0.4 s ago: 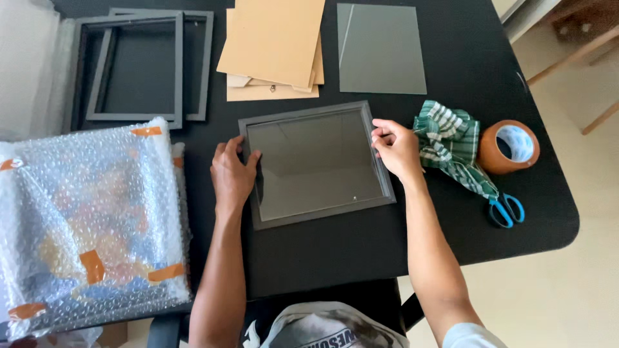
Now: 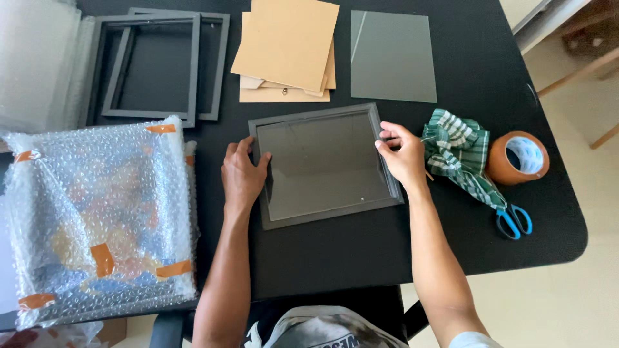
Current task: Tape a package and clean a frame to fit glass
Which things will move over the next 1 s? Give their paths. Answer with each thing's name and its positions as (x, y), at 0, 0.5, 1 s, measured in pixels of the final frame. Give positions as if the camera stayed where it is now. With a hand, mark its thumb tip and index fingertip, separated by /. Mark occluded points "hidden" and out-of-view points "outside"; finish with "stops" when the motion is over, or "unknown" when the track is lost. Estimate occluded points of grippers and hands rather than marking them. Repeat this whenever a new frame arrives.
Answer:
right hand: (378, 144)/(382, 125) (381, 130)/(380, 120) (373, 136)/(379, 126)

